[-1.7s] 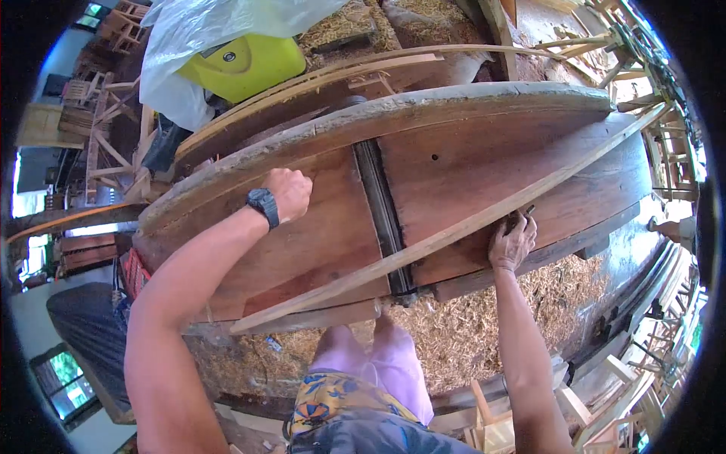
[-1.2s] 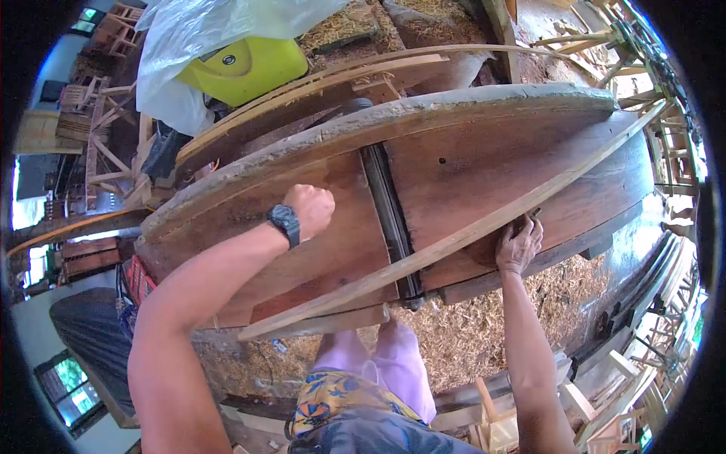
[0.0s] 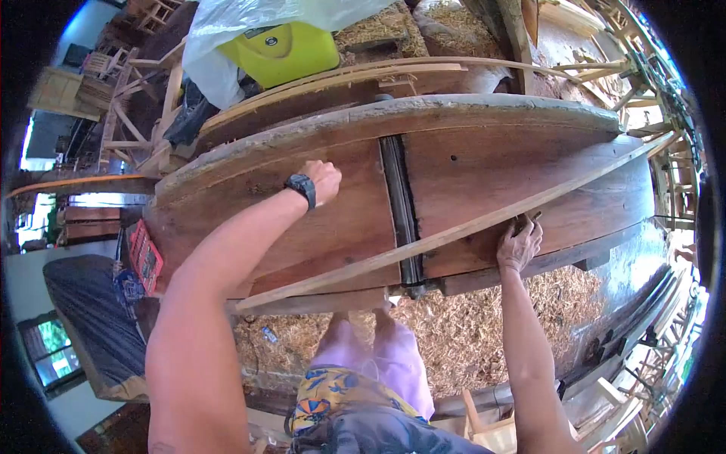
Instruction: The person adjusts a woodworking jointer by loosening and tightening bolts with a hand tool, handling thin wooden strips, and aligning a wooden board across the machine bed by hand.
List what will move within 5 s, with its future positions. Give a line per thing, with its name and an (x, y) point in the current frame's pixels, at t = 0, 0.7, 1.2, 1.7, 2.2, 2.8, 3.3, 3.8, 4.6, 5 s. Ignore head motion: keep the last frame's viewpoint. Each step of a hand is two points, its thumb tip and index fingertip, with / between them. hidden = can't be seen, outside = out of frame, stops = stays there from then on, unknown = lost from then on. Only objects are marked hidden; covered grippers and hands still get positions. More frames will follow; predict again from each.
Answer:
metal T-handle socket wrench: (529, 219) (528, 220) (530, 220) (382, 243) (287, 239) stops
small metal bolt: hidden hidden (297, 183) (273, 254) hidden hidden hidden hidden hidden hidden
short thin pointed wooden strip: hidden hidden hidden (207, 273) (216, 265) (221, 344) outside outside outside outside
left hand: (330, 181)/(326, 181) (333, 179)/(329, 180) (285, 186)/(283, 189) (264, 259)/(259, 252) (222, 276)/(216, 276) (218, 357)/(218, 352) (329, 448)/(337, 442) outside outside outside
right hand: (513, 223)/(526, 216) (514, 222)/(526, 216) (517, 227)/(529, 218) (372, 251)/(373, 240) (281, 242)/(278, 230) (231, 348)/(233, 334) (350, 448)/(346, 441) outside outside outside

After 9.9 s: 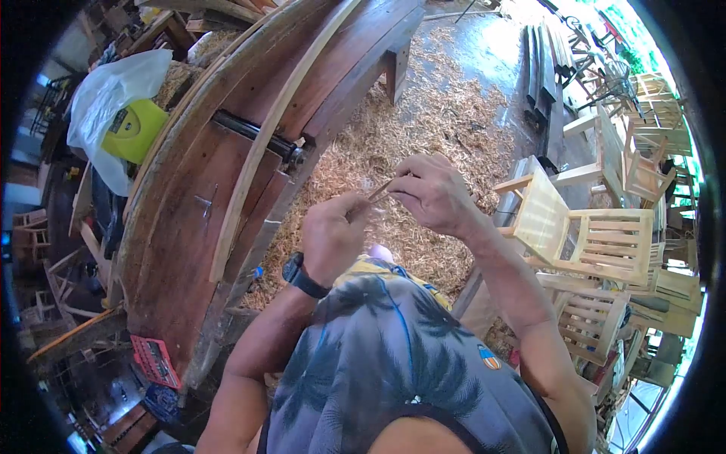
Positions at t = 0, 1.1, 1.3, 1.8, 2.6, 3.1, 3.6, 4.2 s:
short thin pointed wooden strip: (380, 191) (384, 201) (383, 219) (398, 218) (384, 229) (384, 230) (378, 232) (379, 234)
left hand: (364, 208)/(361, 203) (373, 213)/(373, 211) (370, 224)/(373, 219) (386, 250)/(389, 247) (394, 213)/(392, 217) (392, 202)/(394, 202) (382, 204)/(381, 209) (390, 221)/(386, 216)
right hand: (397, 196)/(397, 190) (403, 202)/(405, 197) (407, 216)/(404, 210) (408, 224)/(400, 218) (408, 201)/(402, 202) (406, 205)/(403, 205) (398, 206)/(396, 209) (396, 210)/(393, 208)

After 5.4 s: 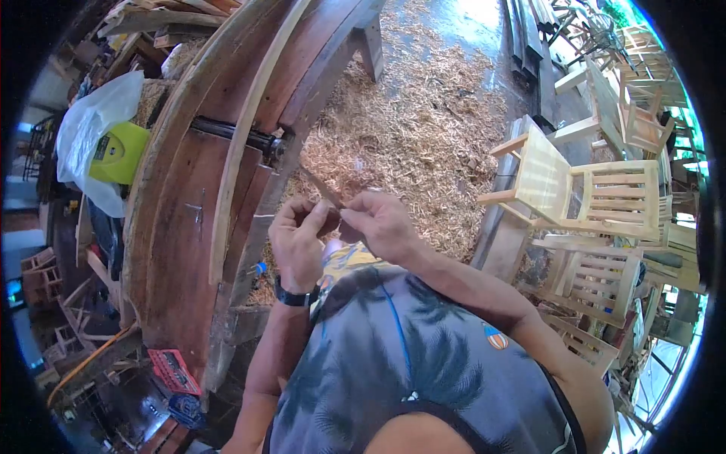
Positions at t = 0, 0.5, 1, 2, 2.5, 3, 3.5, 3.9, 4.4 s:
small metal bolt: hidden hidden hidden hidden hidden (213, 303) (228, 298) hidden hidden
short thin pointed wooden strip: (334, 200) (355, 196) (316, 209) (187, 289) stops
left hand: (321, 203)/(321, 206) (337, 250)/(333, 245) (294, 316)/(288, 310) (180, 331)/(184, 329) (178, 302)/(183, 302) (194, 290)/(200, 286) (216, 293)/(220, 287) (215, 287)/(220, 282) (214, 282)/(219, 280)
right hand: (345, 210)/(344, 216) (350, 187)/(345, 194) (318, 230)/(322, 231) (175, 326)/(180, 323) (175, 293)/(179, 291) (200, 283)/(198, 281) (221, 283)/(217, 282) (217, 280)/(213, 279) (220, 270)/(216, 270)

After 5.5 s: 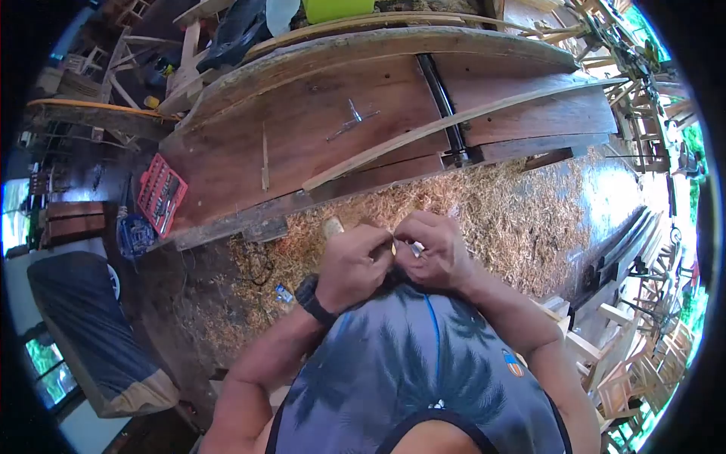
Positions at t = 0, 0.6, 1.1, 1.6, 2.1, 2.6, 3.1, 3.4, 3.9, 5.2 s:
small metal bolt: hidden (390, 253) (393, 251) (397, 249) (401, 250) (403, 249) (403, 246) (405, 248) (403, 246) hidden
left hand: (388, 247)/(389, 244) (382, 226)/(385, 227) (392, 224)/(394, 226) (398, 227)/(400, 226) (406, 228)/(405, 228) (402, 223)/(404, 224) (399, 218)/(398, 221) (402, 219)/(402, 222) (400, 229)/(398, 231) (394, 213)/(395, 199)
right hand: (402, 242)/(402, 237) (398, 233)/(395, 230) (408, 231)/(404, 229) (412, 233)/(411, 230) (414, 233)/(419, 236) (416, 231)/(413, 229) (411, 235)/(411, 242) (411, 234)/(411, 243) (413, 234)/(413, 242) (418, 226)/(415, 224)

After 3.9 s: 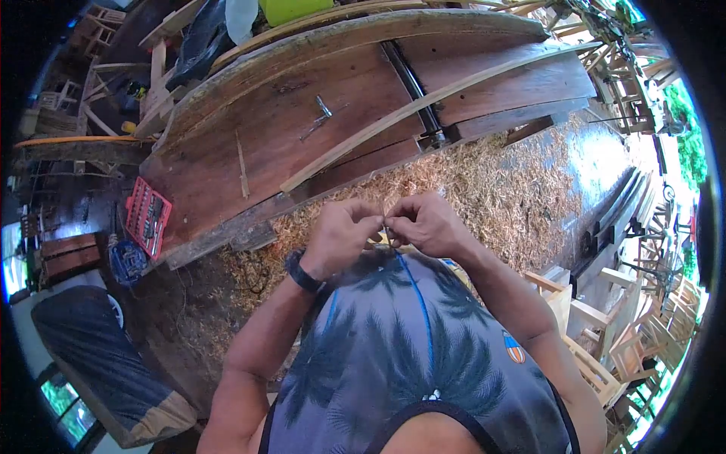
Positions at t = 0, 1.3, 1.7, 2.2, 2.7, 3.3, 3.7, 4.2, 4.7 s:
small metal bolt: (388, 235) hidden hidden hidden hidden (268, 163) stops
tiny wood sliver: hidden (375, 202) (385, 205) (372, 221) (336, 198) (296, 173) (273, 158) (329, 151) (380, 147)
left hand: (378, 218)/(377, 220) (368, 202)/(367, 188) (372, 211)/(372, 203) (361, 222)/(362, 218) (260, 198)/(267, 190) (231, 196)/(232, 191) (262, 164)/(264, 160) (351, 136)/(357, 139) (376, 149)/(375, 154)
right hand: (391, 220)/(394, 228) (394, 212)/(392, 211) (396, 212)/(394, 207) (381, 226)/(382, 224) (311, 197)/(313, 190) (234, 182)/(237, 181) (285, 145)/(285, 149) (366, 126)/(361, 130) (387, 144)/(386, 145)

